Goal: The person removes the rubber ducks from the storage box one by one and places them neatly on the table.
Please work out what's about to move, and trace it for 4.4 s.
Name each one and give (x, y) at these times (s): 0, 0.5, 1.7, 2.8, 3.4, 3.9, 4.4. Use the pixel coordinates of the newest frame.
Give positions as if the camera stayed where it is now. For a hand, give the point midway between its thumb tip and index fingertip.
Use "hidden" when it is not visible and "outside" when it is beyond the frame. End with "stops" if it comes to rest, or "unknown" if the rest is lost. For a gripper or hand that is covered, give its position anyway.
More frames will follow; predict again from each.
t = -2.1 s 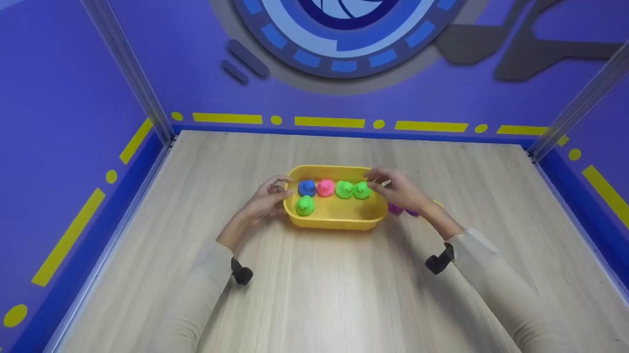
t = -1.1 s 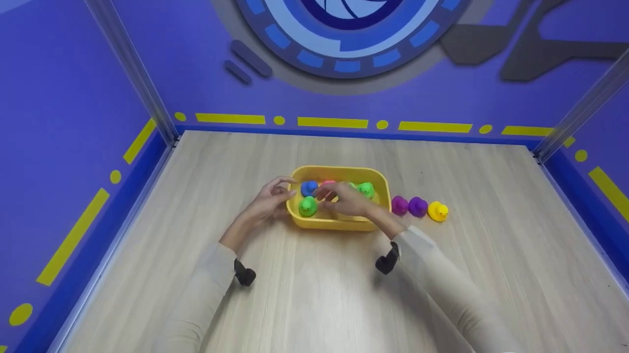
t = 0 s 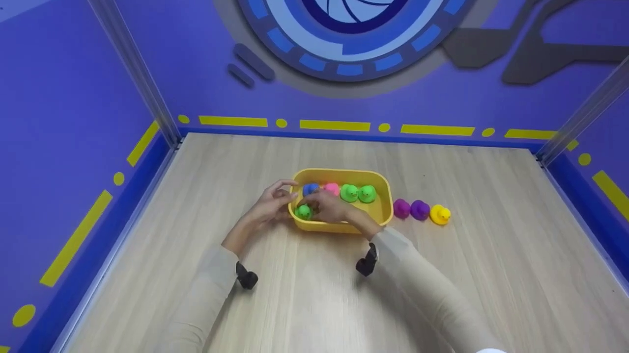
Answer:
green rubber duck: (303, 212) (307, 212) (321, 204) (343, 202) (363, 200) (382, 195) (398, 194)
right hand: (307, 216) (308, 218) (321, 211) (342, 207) (363, 204) (382, 198) (399, 197)

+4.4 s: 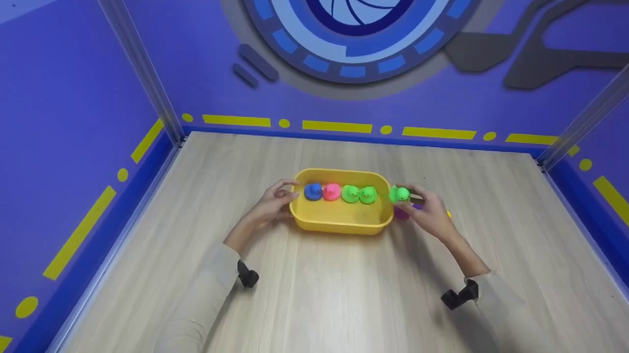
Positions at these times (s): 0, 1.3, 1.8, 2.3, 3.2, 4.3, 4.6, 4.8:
green rubber duck: (399, 195) (457, 203) (462, 213) (461, 222) stops
right hand: (399, 198) (457, 204) (463, 214) (461, 223) (460, 223) (454, 201) (439, 197) (429, 194)

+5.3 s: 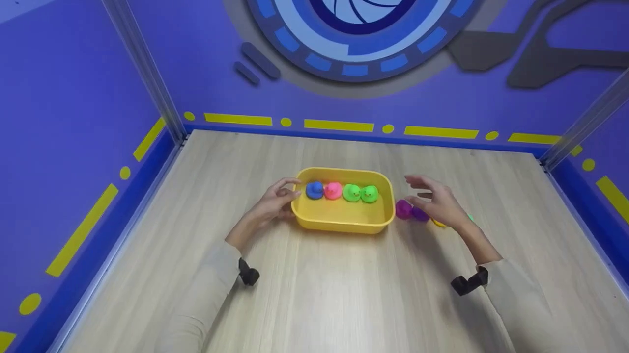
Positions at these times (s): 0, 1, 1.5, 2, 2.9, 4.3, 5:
green rubber duck: (370, 194) (370, 194) (368, 193) (365, 199) (363, 205) (367, 200) (373, 200)
right hand: (409, 191) (372, 191) (368, 196) (367, 203) (365, 211) (372, 204) (374, 205)

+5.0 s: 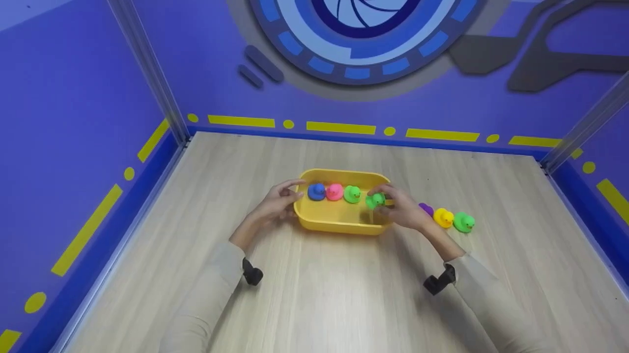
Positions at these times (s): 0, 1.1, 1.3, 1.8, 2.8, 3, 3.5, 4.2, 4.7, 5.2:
green rubber duck: (375, 201) (394, 195) (399, 195) (418, 192) (456, 202) (464, 204) (486, 209) (499, 219) (489, 228) (485, 228)
right hand: (376, 206) (396, 197) (402, 197) (420, 195) (457, 204) (465, 206) (486, 212) (500, 222) (493, 230) (488, 230)

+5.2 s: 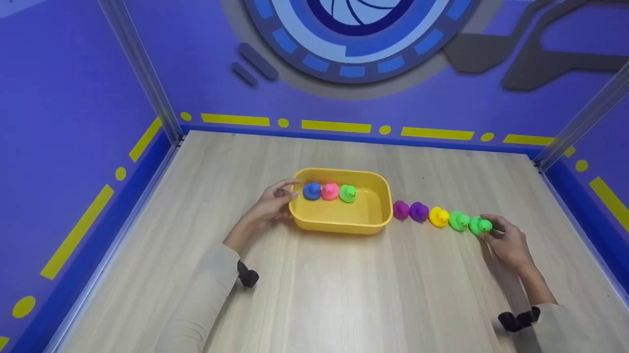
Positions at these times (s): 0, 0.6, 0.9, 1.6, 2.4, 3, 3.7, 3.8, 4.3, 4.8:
right hand: (483, 228) (484, 229) (488, 228) (475, 209) (430, 194) (403, 193) (369, 191) (365, 191) (354, 194) (351, 201)

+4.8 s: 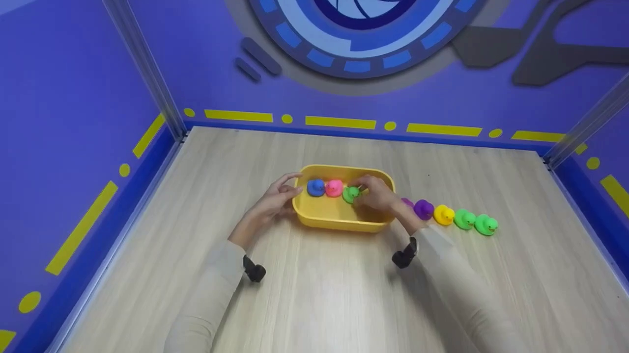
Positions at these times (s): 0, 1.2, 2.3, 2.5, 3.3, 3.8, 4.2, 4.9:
green rubber duck: (351, 194) (350, 198) (362, 194) (366, 192) (381, 194) (389, 194) (400, 192) (425, 196)
right hand: (355, 198) (351, 203) (362, 198) (365, 197) (381, 197) (389, 197) (402, 195) (426, 199)

